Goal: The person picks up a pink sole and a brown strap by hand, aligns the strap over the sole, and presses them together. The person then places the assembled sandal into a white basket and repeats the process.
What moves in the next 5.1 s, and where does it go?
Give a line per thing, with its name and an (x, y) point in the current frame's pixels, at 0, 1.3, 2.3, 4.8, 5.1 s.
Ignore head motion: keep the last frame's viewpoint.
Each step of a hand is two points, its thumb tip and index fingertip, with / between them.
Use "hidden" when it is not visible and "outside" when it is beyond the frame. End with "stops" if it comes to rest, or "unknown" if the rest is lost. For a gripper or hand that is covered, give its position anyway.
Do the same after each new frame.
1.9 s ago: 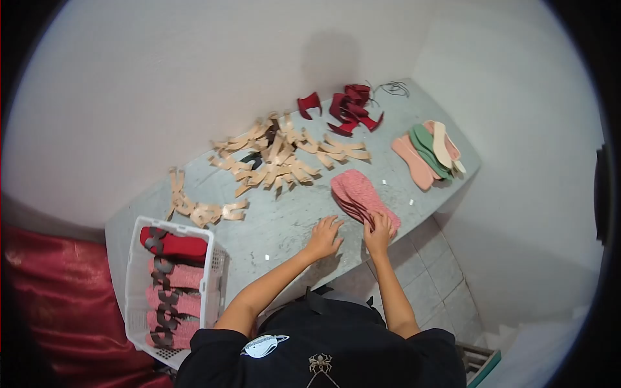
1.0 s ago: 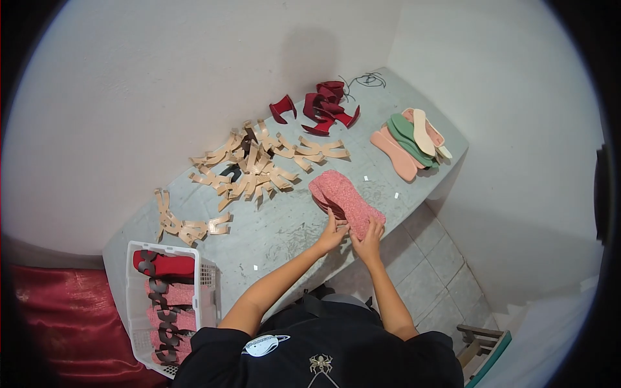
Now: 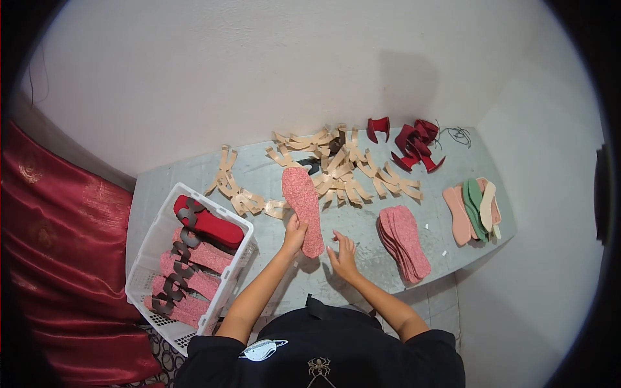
pink speckled sole with tan underside: (305, 208) (304, 181) (306, 256) (294, 272) (294, 273)
dark brown H-shaped strap: (337, 144) (338, 136) (310, 229) (292, 247) (292, 248)
left hand: (308, 219)/(307, 210) (305, 193)/(306, 185) (305, 256)/(312, 241) (287, 264)/(294, 257) (288, 266)/(295, 258)
right hand: (328, 250)/(335, 232) (332, 146)/(332, 145) (318, 222)/(304, 203) (334, 258)/(333, 252) (334, 258)/(334, 253)

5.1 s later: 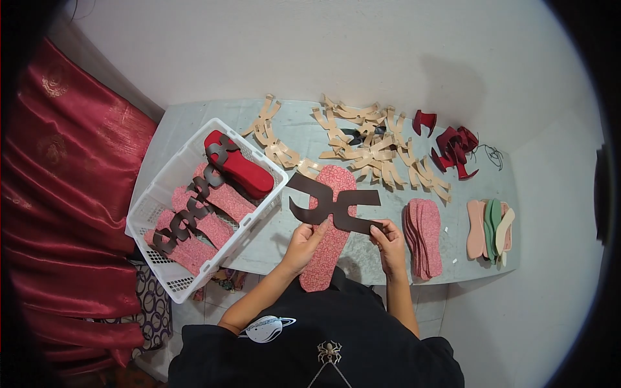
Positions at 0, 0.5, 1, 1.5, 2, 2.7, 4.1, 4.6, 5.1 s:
pink speckled sole with tan underside: (330, 234) (329, 235) (328, 235) (326, 235) (316, 191) (313, 228) (312, 231) (312, 230) hidden
dark brown H-shaped strap: (333, 208) (331, 208) (330, 208) (329, 206) (315, 187) (327, 234) stops
left hand: (325, 225)/(333, 219) (323, 224)/(330, 222) (322, 224)/(328, 218) (320, 222)/(325, 218) (311, 201)/(314, 196) (320, 239)/(326, 227) (330, 258)/(334, 233) (330, 257)/(335, 233) unknown
right hand: (372, 229)/(372, 224) (370, 231)/(370, 225) (368, 231)/(368, 226) (366, 233)/(370, 229) (372, 232)/(377, 232) (363, 249)/(367, 255) (345, 247)/(347, 237) stops

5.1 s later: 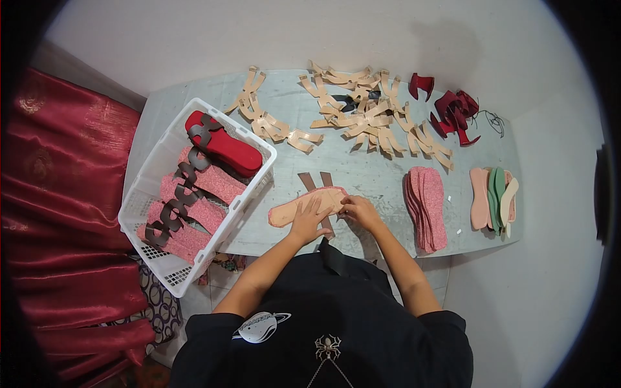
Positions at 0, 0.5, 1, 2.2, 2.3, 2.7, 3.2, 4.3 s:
right hand: (345, 216)/(343, 211) (341, 210)/(337, 195) (341, 206)/(336, 189) (341, 207)/(338, 190) (340, 207)/(338, 190) (338, 207)/(337, 191) (340, 207)/(343, 184) (338, 211)/(369, 186)

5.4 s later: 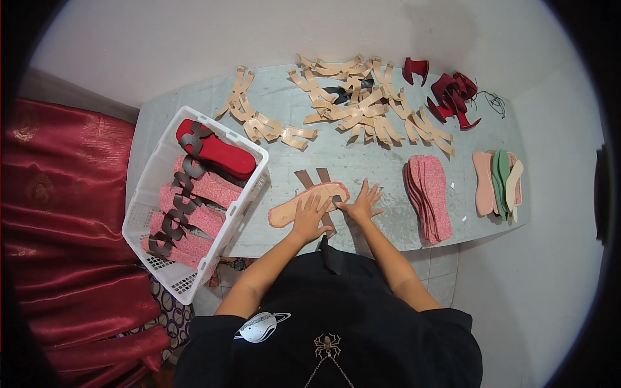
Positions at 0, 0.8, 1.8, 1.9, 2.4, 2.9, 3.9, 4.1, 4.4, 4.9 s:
dark brown H-shaped strap: (325, 213) (325, 212) (326, 212) (326, 211) (325, 212) (325, 212) (330, 198) (330, 198) (326, 199) (324, 208)
left hand: (331, 230)/(330, 199) (323, 179)/(319, 160) (327, 189)/(327, 178) (327, 190)/(328, 178) (329, 191)/(330, 186) (326, 198)/(330, 189) (331, 212)/(328, 192) (334, 221)/(327, 192) (334, 221)/(327, 192) (335, 237)/(323, 205)

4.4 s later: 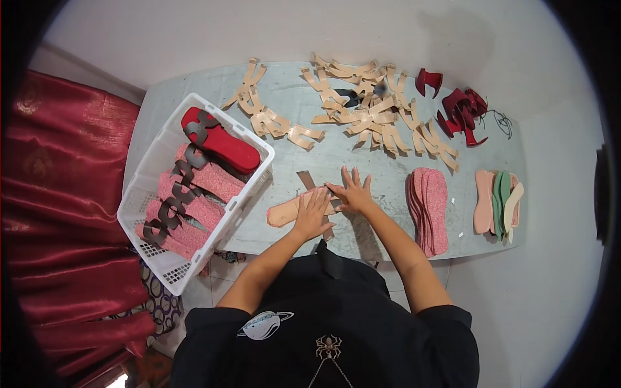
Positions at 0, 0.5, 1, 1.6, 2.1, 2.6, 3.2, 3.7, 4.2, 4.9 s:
dark brown H-shaped strap: (327, 202) (325, 211) (325, 203) (325, 211) stops
left hand: (333, 225)/(329, 195) (332, 241)/(323, 208) (321, 232)/(326, 227) (319, 230)/(319, 227) (317, 211)/(311, 211) (315, 208)/(310, 209) (320, 208)/(313, 206) (320, 207)/(314, 205) (320, 205)/(313, 202) (320, 206)/(308, 198)

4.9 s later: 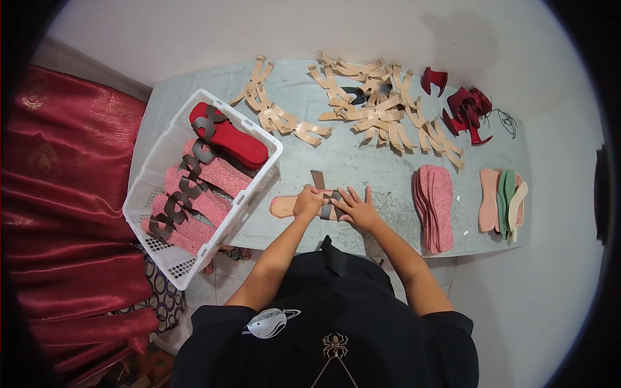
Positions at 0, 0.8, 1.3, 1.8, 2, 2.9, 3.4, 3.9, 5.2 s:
left hand: (326, 202)/(315, 194) (326, 202)/(317, 197) (326, 203)/(319, 199) (325, 204)/(326, 194) (324, 207)/(324, 193) (325, 200)/(322, 170) (326, 200)/(326, 171) (325, 202)/(328, 183) (323, 207)/(324, 199)

